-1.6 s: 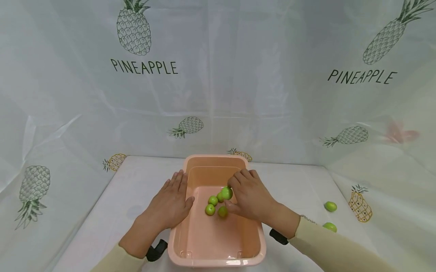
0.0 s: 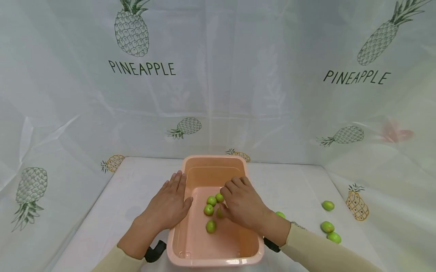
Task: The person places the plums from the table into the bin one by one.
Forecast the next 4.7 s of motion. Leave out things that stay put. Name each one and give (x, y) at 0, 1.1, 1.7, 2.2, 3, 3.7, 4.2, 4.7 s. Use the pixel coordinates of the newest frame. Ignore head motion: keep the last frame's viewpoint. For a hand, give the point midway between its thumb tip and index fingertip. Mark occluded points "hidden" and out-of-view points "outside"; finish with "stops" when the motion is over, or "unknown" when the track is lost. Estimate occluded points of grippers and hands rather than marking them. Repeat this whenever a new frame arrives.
green plum: (279, 216) (280, 217) (281, 214) (283, 199) (269, 183) (235, 173) (223, 187) (227, 185)
right hand: (225, 203) (282, 216) (285, 217) (288, 202) (275, 185) (238, 177) (226, 191) (230, 189)

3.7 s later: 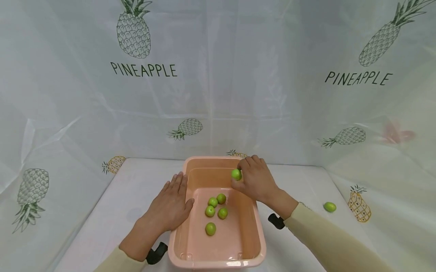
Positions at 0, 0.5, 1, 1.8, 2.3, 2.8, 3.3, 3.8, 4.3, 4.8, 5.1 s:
green plum: (236, 175) (224, 188) (228, 186) (226, 204) stops
green plum: (336, 239) (336, 239) (336, 239) (336, 239) (336, 239) (336, 239) (336, 239) (336, 239) (336, 240) (315, 225) (304, 215)
right hand: (240, 178) (227, 192) (232, 190) (235, 189) (240, 181) (289, 179) (329, 207) (342, 238) (342, 247) (322, 232) (311, 220)

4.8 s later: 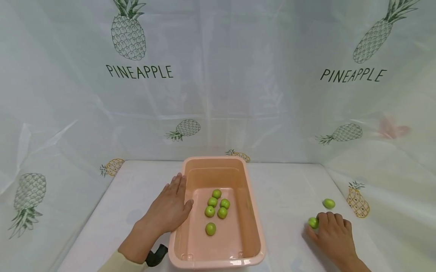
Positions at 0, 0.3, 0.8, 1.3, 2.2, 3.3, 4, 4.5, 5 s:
green plum: (313, 222) (302, 213) (285, 199) (269, 185) (228, 181) (212, 205) hidden hidden (232, 226)
right hand: (321, 229) (310, 218) (291, 204) (276, 189) (232, 185) (212, 210) (219, 214) (218, 212) (224, 202)

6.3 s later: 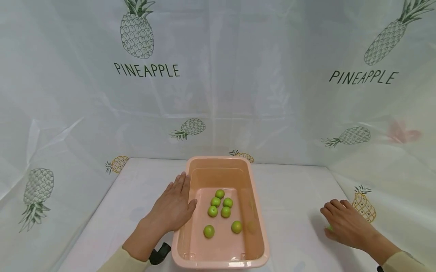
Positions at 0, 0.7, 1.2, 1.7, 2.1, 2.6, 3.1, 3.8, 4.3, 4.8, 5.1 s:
green plum: (332, 230) (333, 228) (315, 212) (289, 194) (275, 182) (258, 174) (231, 195) (220, 206) (221, 226) stops
right hand: (329, 225) (338, 230) (321, 214) (296, 196) (282, 185) (263, 176) (233, 197) (221, 210) (222, 210) (222, 210) (223, 207)

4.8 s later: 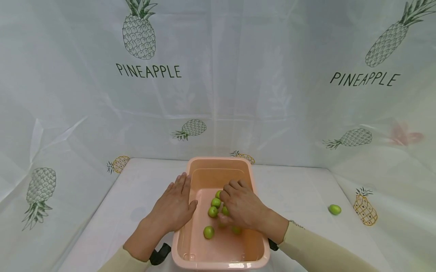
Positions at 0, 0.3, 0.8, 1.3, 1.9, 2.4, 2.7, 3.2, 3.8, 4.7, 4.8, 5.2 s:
green plum: (334, 209) (334, 209) (334, 209) (334, 209) (335, 209) (335, 210) (335, 210) (318, 198) (291, 186) (246, 167) (240, 170) (238, 171)
right hand: (222, 211) (223, 208) (247, 184) (288, 180) (335, 210) (343, 217) (343, 216) (324, 204) (297, 191) (250, 170) (243, 173) (241, 174)

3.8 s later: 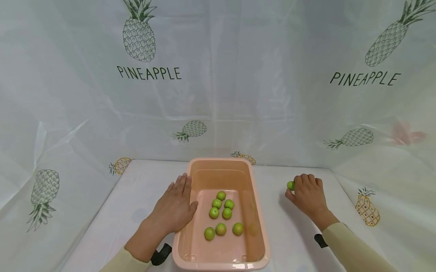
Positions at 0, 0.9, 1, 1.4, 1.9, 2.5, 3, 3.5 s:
green plum: (292, 186) (246, 168) (240, 170) (238, 172) (239, 194) stops
pink plastic bin: (221, 215) (221, 215) (221, 215) (221, 215) (221, 215) (221, 215) (223, 213) (228, 210)
right hand: (298, 191) (250, 171) (243, 174) (241, 175) (241, 174) (246, 178) (256, 189) (260, 187)

